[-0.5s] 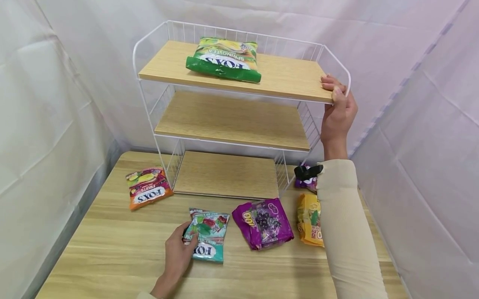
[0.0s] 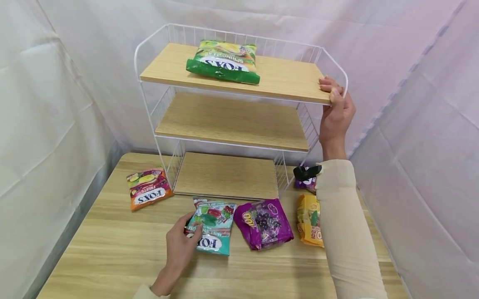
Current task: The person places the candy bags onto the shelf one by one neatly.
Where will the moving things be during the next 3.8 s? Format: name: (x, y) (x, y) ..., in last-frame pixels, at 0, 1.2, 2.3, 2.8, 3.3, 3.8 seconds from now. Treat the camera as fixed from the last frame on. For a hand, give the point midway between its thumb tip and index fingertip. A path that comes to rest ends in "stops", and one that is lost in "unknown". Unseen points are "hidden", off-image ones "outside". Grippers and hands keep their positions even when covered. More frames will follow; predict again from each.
teal Fox's Mint Blossom candy bag: (212, 227) (234, 185) (269, 143) (287, 124) (291, 104) (293, 88)
left hand: (197, 221) (215, 180) (246, 132) (265, 111) (271, 87) (277, 71)

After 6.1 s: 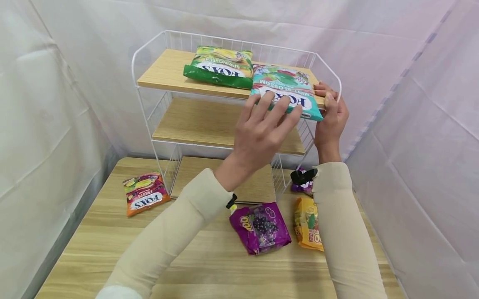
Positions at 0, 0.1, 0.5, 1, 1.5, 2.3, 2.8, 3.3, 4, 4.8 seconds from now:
teal Fox's Mint Blossom candy bag: hidden (284, 88) (285, 84) (284, 81) (283, 80) (282, 77) stops

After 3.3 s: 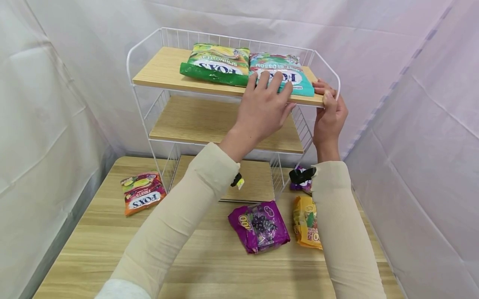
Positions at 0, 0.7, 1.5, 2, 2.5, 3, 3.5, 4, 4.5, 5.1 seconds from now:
left hand: (292, 93) (290, 102) (274, 124) (240, 151) (211, 177) (183, 194) (163, 202) (156, 205) stops

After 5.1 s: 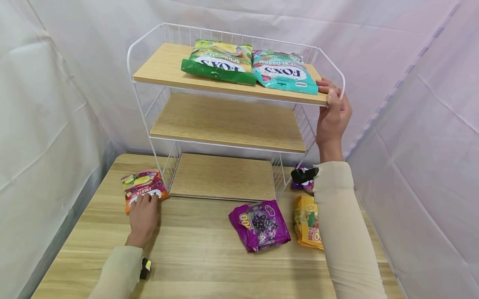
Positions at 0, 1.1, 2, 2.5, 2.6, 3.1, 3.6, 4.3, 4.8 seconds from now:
red and orange Fox's Fruits candy bag: (144, 190) (147, 196) (149, 202) (149, 200) (150, 201) (150, 202) (154, 210) (160, 220) (166, 225)
left hand: (153, 202) (157, 211) (166, 212) (162, 202) (162, 202) (163, 205) (168, 212) (178, 220) (183, 226)

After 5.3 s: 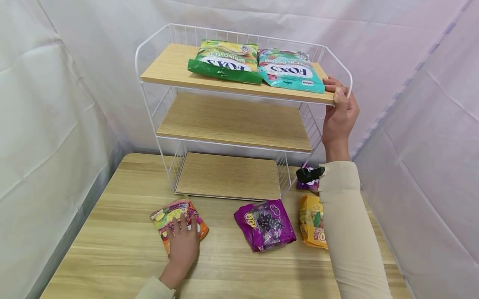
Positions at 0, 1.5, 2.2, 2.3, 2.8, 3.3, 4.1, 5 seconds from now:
red and orange Fox's Fruits candy bag: (180, 224) (200, 223) (205, 224) (205, 223) (207, 222) (207, 222) (207, 222) (212, 222)
left hand: (196, 228) (213, 235) (215, 236) (214, 235) (199, 220) stops

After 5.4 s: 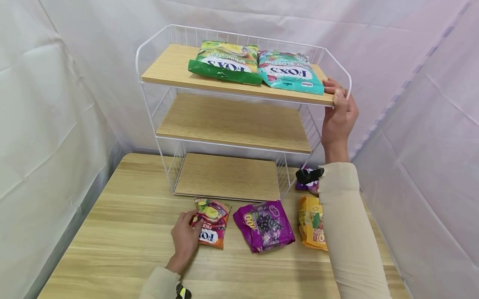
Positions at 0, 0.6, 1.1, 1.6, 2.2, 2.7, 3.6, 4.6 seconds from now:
red and orange Fox's Fruits candy bag: (210, 223) (212, 222) (213, 216) (213, 209) (214, 195) (216, 175) (220, 143) (218, 133)
left hand: (199, 217) (202, 217) (201, 211) (199, 203) (198, 190) (197, 171) (200, 135) (199, 124)

